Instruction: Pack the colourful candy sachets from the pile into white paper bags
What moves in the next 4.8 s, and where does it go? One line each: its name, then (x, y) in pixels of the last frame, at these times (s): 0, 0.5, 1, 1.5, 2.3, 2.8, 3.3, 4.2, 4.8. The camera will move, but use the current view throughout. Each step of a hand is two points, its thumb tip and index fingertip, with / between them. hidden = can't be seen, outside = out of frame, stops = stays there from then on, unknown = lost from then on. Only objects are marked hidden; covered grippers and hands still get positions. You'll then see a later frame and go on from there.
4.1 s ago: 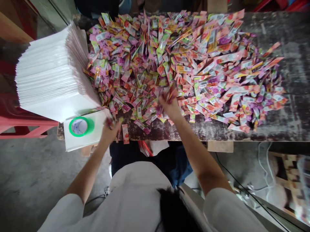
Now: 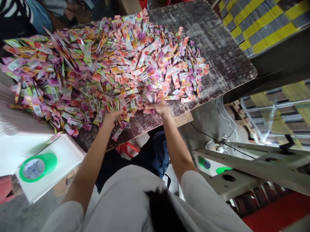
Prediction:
white paper bag: (57, 165) (57, 165) (57, 165) (57, 165) (61, 168) (88, 143) (107, 125) (98, 131) (97, 127)
bunch of colourful candy sachets: (138, 110) (122, 125) (125, 132) (96, 143) (62, 149) (111, 140) (149, 134) (126, 133) (124, 133)
left hand: (124, 111)/(119, 106) (123, 125)/(119, 117) unknown
right hand: (145, 105)/(149, 102) (124, 132)/(124, 121) (115, 147)/(121, 141) (91, 156)/(93, 145) (57, 162)/(59, 152) unknown

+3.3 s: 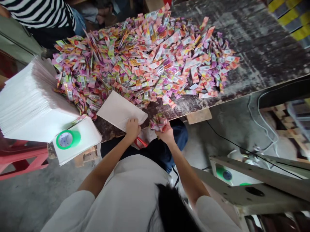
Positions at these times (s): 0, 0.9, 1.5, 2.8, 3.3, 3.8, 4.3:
white paper bag: (121, 112) (113, 117) (112, 112) (133, 91) (133, 100) (124, 108) (123, 109)
bunch of colourful candy sachets: (159, 123) (137, 120) (135, 120) (135, 115) (136, 131) (134, 127) (130, 124)
left hand: (138, 125)/(137, 122) (129, 119)/(130, 119) (128, 119)/(129, 118) (129, 117)/(128, 111) (128, 127)/(132, 127) (134, 125)/(131, 119) (126, 120)/(129, 119)
right hand: (156, 130)/(159, 122) (144, 120)/(143, 111) (141, 118)/(138, 112) (136, 120)/(137, 111) (134, 124)/(134, 117) unknown

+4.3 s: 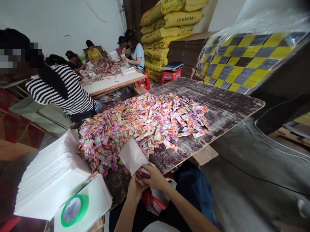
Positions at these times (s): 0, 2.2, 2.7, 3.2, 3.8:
white paper bag: (134, 160) hidden (135, 172) (132, 175) (134, 176)

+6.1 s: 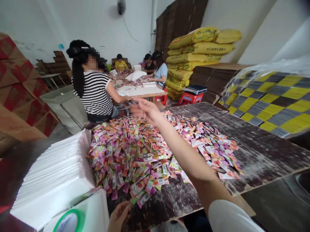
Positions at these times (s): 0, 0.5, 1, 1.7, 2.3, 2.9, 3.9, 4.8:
small handful of candy sachets: hidden hidden hidden hidden hidden (165, 199) (170, 170) (182, 164)

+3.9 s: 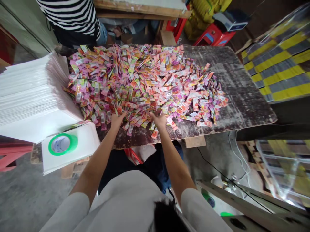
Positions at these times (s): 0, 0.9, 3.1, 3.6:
small handful of candy sachets: (157, 113) (171, 109) (170, 111) (163, 117)
right hand: (152, 111)/(156, 113) (164, 109)/(167, 111) (162, 113)/(166, 113) (156, 121)/(159, 120)

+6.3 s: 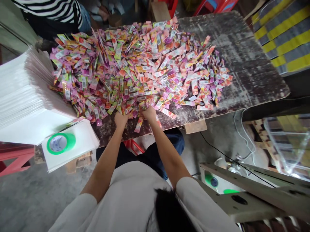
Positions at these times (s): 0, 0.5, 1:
small handful of candy sachets: hidden (147, 114) (172, 117)
small handful of candy sachets: (122, 113) (115, 125) (117, 121)
left hand: (130, 114)/(124, 112) (119, 127)/(113, 123) (127, 123)/(124, 122)

